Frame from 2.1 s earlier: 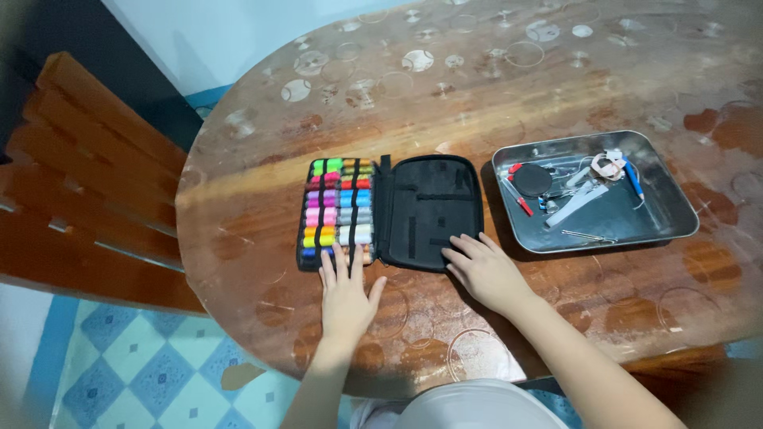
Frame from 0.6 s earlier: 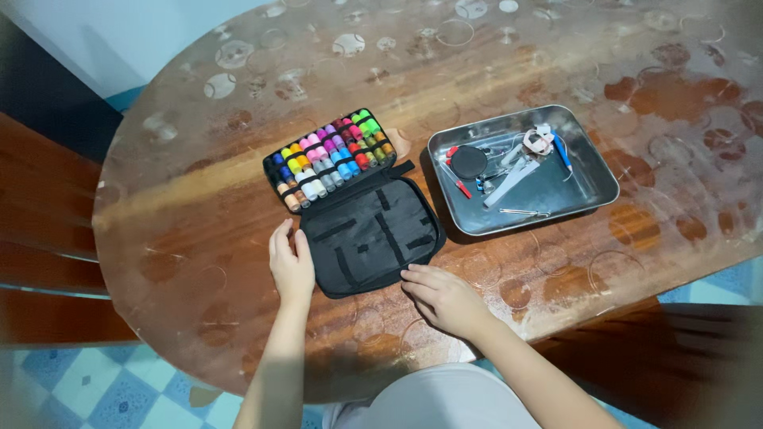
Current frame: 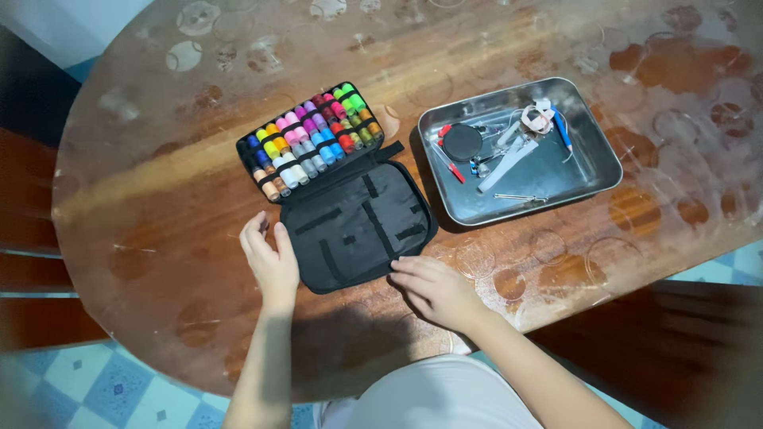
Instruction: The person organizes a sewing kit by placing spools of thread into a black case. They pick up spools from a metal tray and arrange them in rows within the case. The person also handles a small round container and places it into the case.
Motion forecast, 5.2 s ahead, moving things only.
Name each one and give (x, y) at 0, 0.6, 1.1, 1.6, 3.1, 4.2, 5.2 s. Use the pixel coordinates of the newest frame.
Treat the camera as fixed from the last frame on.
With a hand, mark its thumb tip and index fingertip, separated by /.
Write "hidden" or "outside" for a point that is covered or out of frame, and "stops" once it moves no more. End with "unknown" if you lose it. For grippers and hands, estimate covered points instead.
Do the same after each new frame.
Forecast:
round needle container: (463, 142) (455, 142) (468, 120) (436, 187) (335, 242) (359, 253) (355, 261)
left hand: (279, 227)/(262, 215) (262, 228)/(245, 220) (261, 227)/(242, 219) (265, 226)/(246, 218) (323, 246)/(325, 238) (354, 259)/(345, 240) (387, 285)/(331, 237)
right hand: (407, 287)/(396, 274) (461, 161)/(453, 113) (455, 137)/(477, 92) (461, 173)/(423, 176) (407, 266)/(399, 264) (396, 251)/(396, 243) (392, 262)/(389, 254)

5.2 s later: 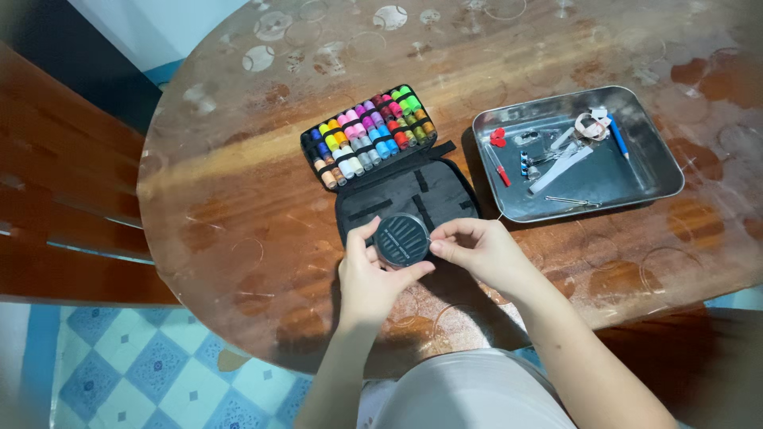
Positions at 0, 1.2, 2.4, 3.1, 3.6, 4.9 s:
round needle container: (402, 240) (431, 226) (429, 232) (425, 233) (424, 231) (429, 228)
left hand: (428, 268)/(379, 220) (403, 230)/(418, 208) (394, 224)/(432, 219) (393, 222)/(432, 216) (388, 223)/(427, 211) (398, 224)/(432, 225)
right hand: (434, 248)/(431, 242) (437, 263)/(455, 176) (426, 265)/(456, 172) (418, 260)/(457, 172) (421, 259)/(459, 172) (410, 259)/(459, 164)

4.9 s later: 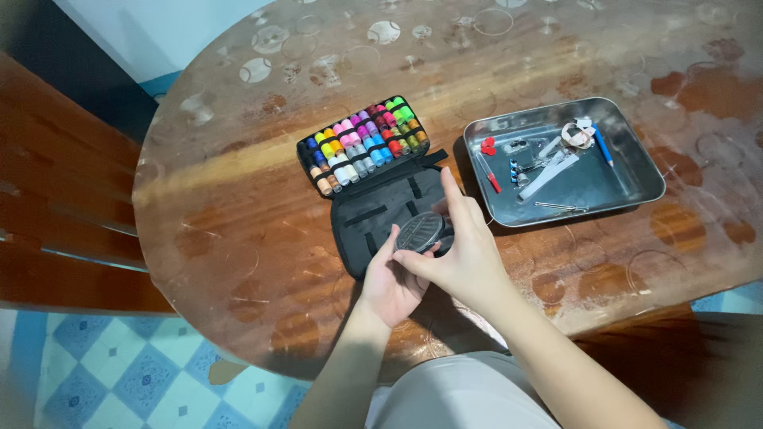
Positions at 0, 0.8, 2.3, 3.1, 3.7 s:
left hand: (391, 229)/(423, 230) (384, 225)/(422, 221) (391, 219)/(431, 216) (397, 214)/(441, 218) (407, 221)/(444, 225)
right hand: (402, 262)/(449, 170) (407, 249)/(462, 167) (409, 249)/(475, 166) (404, 258)/(458, 173) (407, 255)/(456, 175)

